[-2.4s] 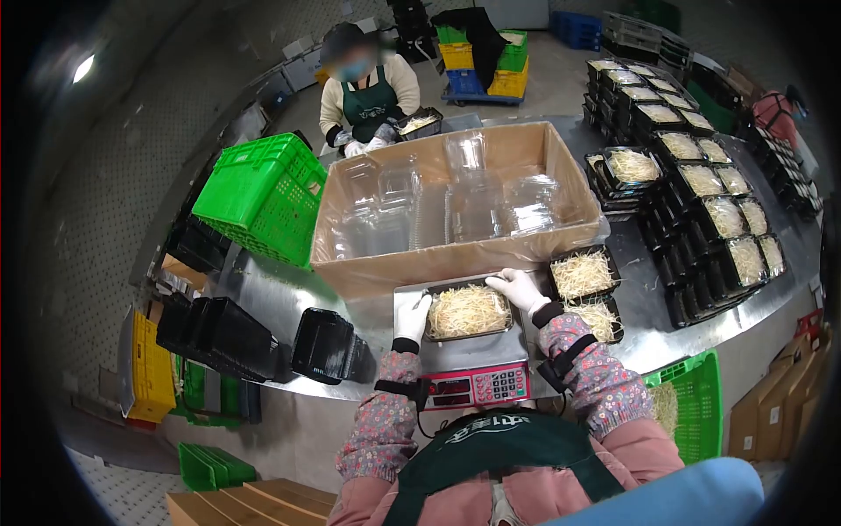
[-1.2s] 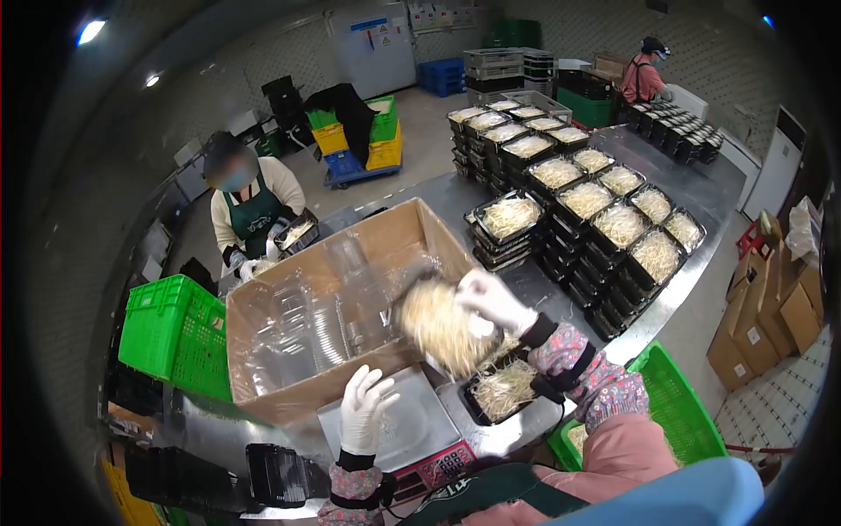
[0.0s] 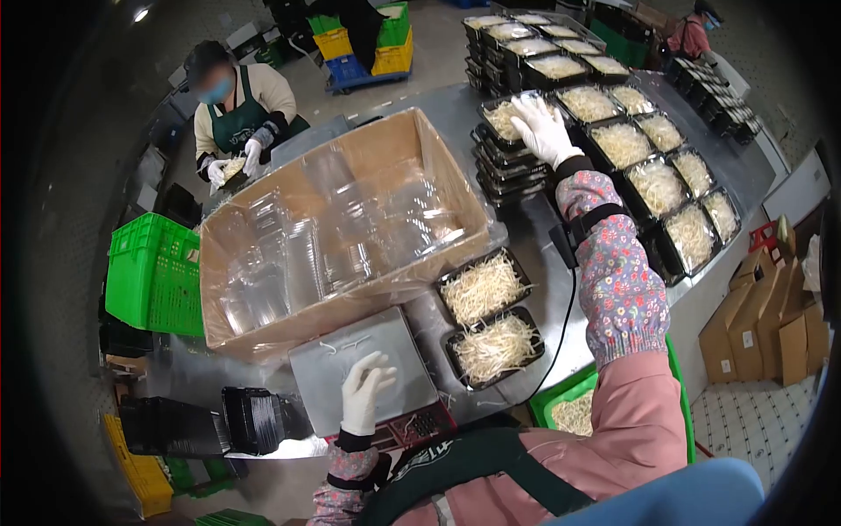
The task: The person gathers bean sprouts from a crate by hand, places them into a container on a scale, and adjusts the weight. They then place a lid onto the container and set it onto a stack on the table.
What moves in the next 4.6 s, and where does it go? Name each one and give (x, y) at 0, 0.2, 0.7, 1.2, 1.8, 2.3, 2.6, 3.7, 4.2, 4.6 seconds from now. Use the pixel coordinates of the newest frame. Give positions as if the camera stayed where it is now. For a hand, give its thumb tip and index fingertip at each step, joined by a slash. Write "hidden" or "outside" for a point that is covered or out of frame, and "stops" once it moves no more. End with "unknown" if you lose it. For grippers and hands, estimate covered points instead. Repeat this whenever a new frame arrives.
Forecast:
black tray of bean sprouts: (494, 348) (494, 348) (485, 359) (437, 380) (245, 412) (347, 383) (370, 373) stops
left hand: (375, 370)/(376, 355) (431, 383)/(424, 360) (470, 370)/(459, 360) (417, 387)/(404, 371) (234, 448)/(224, 431) (312, 402)/(303, 388) (325, 393)/(310, 371) (461, 420)/(461, 391) (611, 457)/(641, 426) (572, 479)/(604, 474)
right hand: (512, 123)/(514, 100) (534, 139)/(540, 107) (494, 344)/(492, 313) (434, 398)/(420, 377) (306, 412)/(295, 384) (411, 369)/(426, 337) (427, 383)/(447, 354) (628, 449)/(654, 425) (631, 467)/(648, 461) (583, 507)/(602, 483)

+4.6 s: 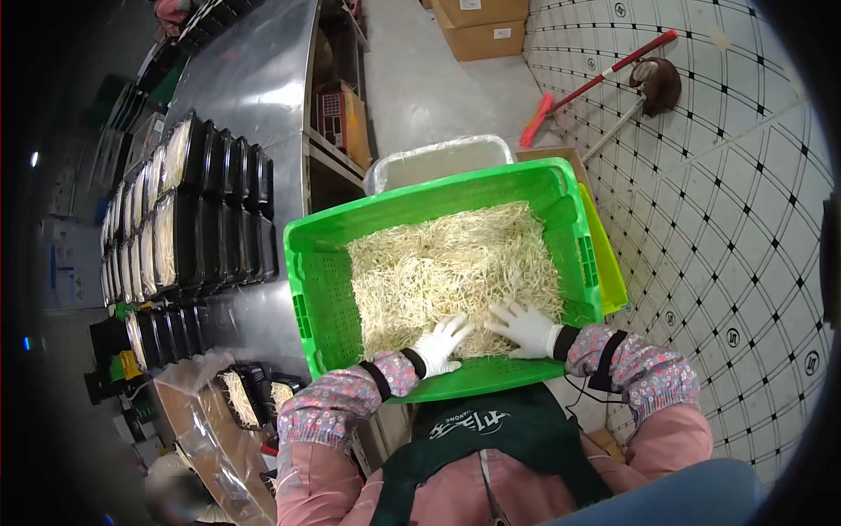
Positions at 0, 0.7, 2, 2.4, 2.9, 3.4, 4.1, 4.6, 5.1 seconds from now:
handful of bean sprouts: hidden hidden hidden hidden hidden (393, 319) (241, 449) (261, 514) (274, 495)
left hand: (456, 366)/(472, 323) (375, 325)/(381, 293) (383, 329)/(382, 312) (329, 355)/(325, 342) (337, 438)/(331, 428) (356, 466)/(349, 458) (306, 522)/(299, 519) outside (290, 503)/(278, 501)
right hand: (512, 360)/(487, 327) (436, 306)/(415, 275) (408, 278)/(405, 239) (404, 338)/(381, 301) (412, 346)/(382, 329) (404, 332)/(391, 312) (256, 453)/(230, 443) (268, 510)/(253, 511) (271, 488)/(266, 489)

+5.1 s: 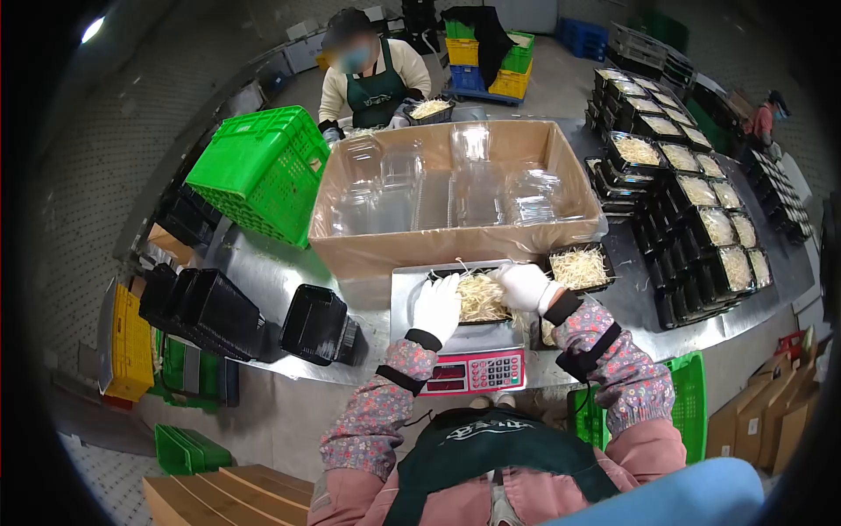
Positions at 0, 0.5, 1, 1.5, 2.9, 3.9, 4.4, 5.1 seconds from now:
handful of bean sprouts: (484, 285) (581, 298) (568, 316) (569, 279) hidden hidden hidden hidden
left hand: (458, 299)/(456, 277) (409, 284)/(409, 264) (473, 295)/(473, 273) (493, 303)/(494, 275) (459, 298)/(459, 274) (492, 310)/(486, 272) (453, 299)/(452, 281) (467, 300)/(470, 275)
right hand: (505, 292)/(494, 277) (591, 307)/(585, 293) (571, 321)/(565, 308) (572, 287)/(567, 271) (499, 302)/(491, 275) (527, 297)/(528, 296) (491, 289)/(492, 284) (487, 287)/(488, 260)

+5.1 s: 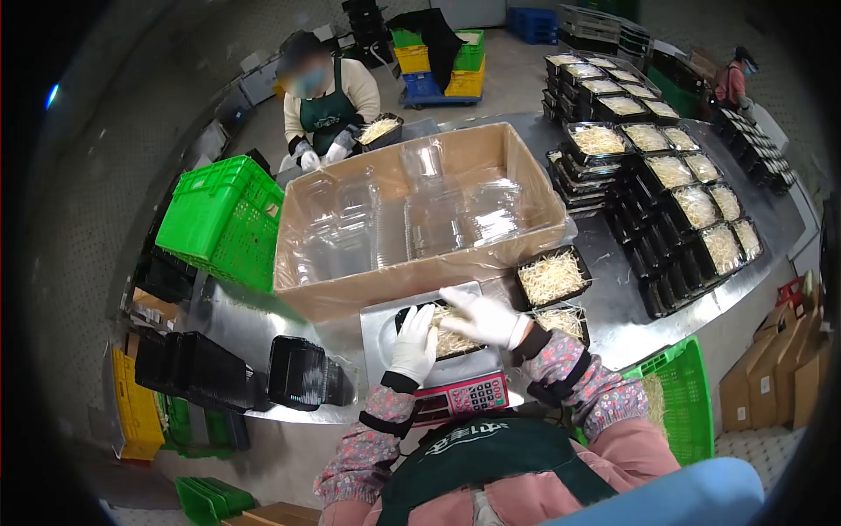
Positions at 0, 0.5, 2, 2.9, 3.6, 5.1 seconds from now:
black tray of bean sprouts: (444, 330) (444, 330) (444, 330) (434, 335) (548, 338) (532, 329)
clear plastic lid: hidden hidden (445, 329) (435, 333) (544, 338) (529, 331)
left hand: (433, 336)/(432, 310) (355, 346)/(348, 327) (435, 320)/(431, 301) (403, 360)/(403, 360) (498, 336)/(489, 323) (481, 331)/(475, 317)
right hand: (447, 324)/(446, 293) (534, 232)/(536, 228) (491, 297)/(490, 289) (473, 345)/(482, 340) (597, 291)/(589, 287) (585, 271)/(587, 249)

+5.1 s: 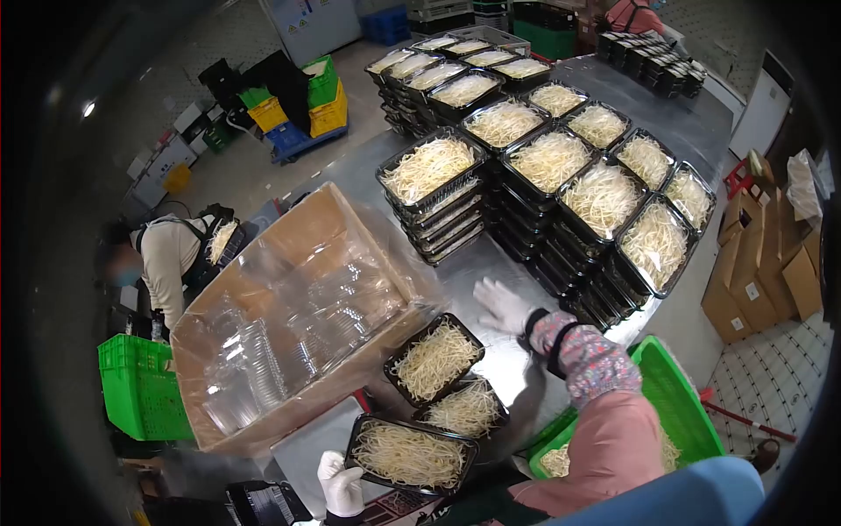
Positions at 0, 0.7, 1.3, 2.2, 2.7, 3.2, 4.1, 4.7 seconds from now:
black tray of bean sprouts: (410, 455) (486, 333) (478, 271) stops
black tray of bean sprouts: (435, 359) (435, 359) (435, 359) (435, 359) (428, 369) (328, 472) (320, 449) (322, 455)
clear plastic lid: (410, 454) (486, 330) (477, 269) stops
left hand: (355, 474)/(341, 465) (390, 434)/(377, 403) (343, 480)/(337, 462) (452, 489)/(446, 462) (351, 503)/(353, 489) (340, 491)/(291, 471) (323, 466)/(312, 444) outside/(551, 491)
right hand: (482, 319)/(477, 291) (511, 316)/(518, 315) (483, 317)/(493, 324) (494, 347)/(501, 331) (477, 356)/(483, 351) (360, 463)/(372, 461) (313, 465)/(321, 442) (666, 498)/(689, 478)

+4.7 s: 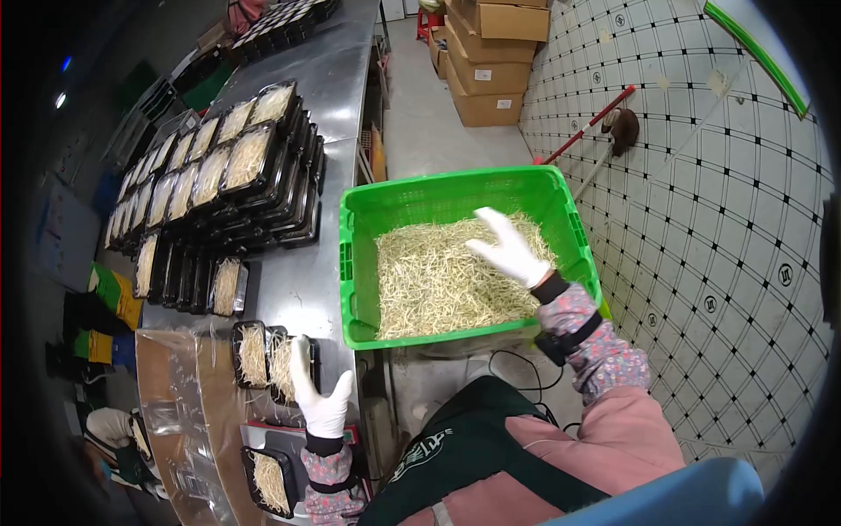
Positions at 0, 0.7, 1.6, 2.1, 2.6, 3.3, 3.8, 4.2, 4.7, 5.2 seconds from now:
handful of bean sprouts: hidden hidden hidden (463, 250) (451, 257) (436, 265) (449, 257) (458, 251) (435, 239) (430, 278)
left hand: (350, 374)/(296, 342) (472, 274)/(459, 244) (471, 299)/(470, 265) (455, 264)/(444, 250) (420, 317)/(435, 298) (419, 292)/(410, 272) (438, 271)/(428, 232) (431, 274)/(431, 261) (410, 259)/(404, 244) (291, 331)/(283, 324)
right hand: (470, 246)/(479, 213) (487, 269)/(492, 240) (505, 274)/(493, 245) (479, 256)/(476, 242) (489, 295)/(471, 284) (458, 264)/(444, 253) (464, 267)/(450, 235) (481, 242)/(479, 242) (441, 245)/(443, 233) (442, 287)/(431, 254)

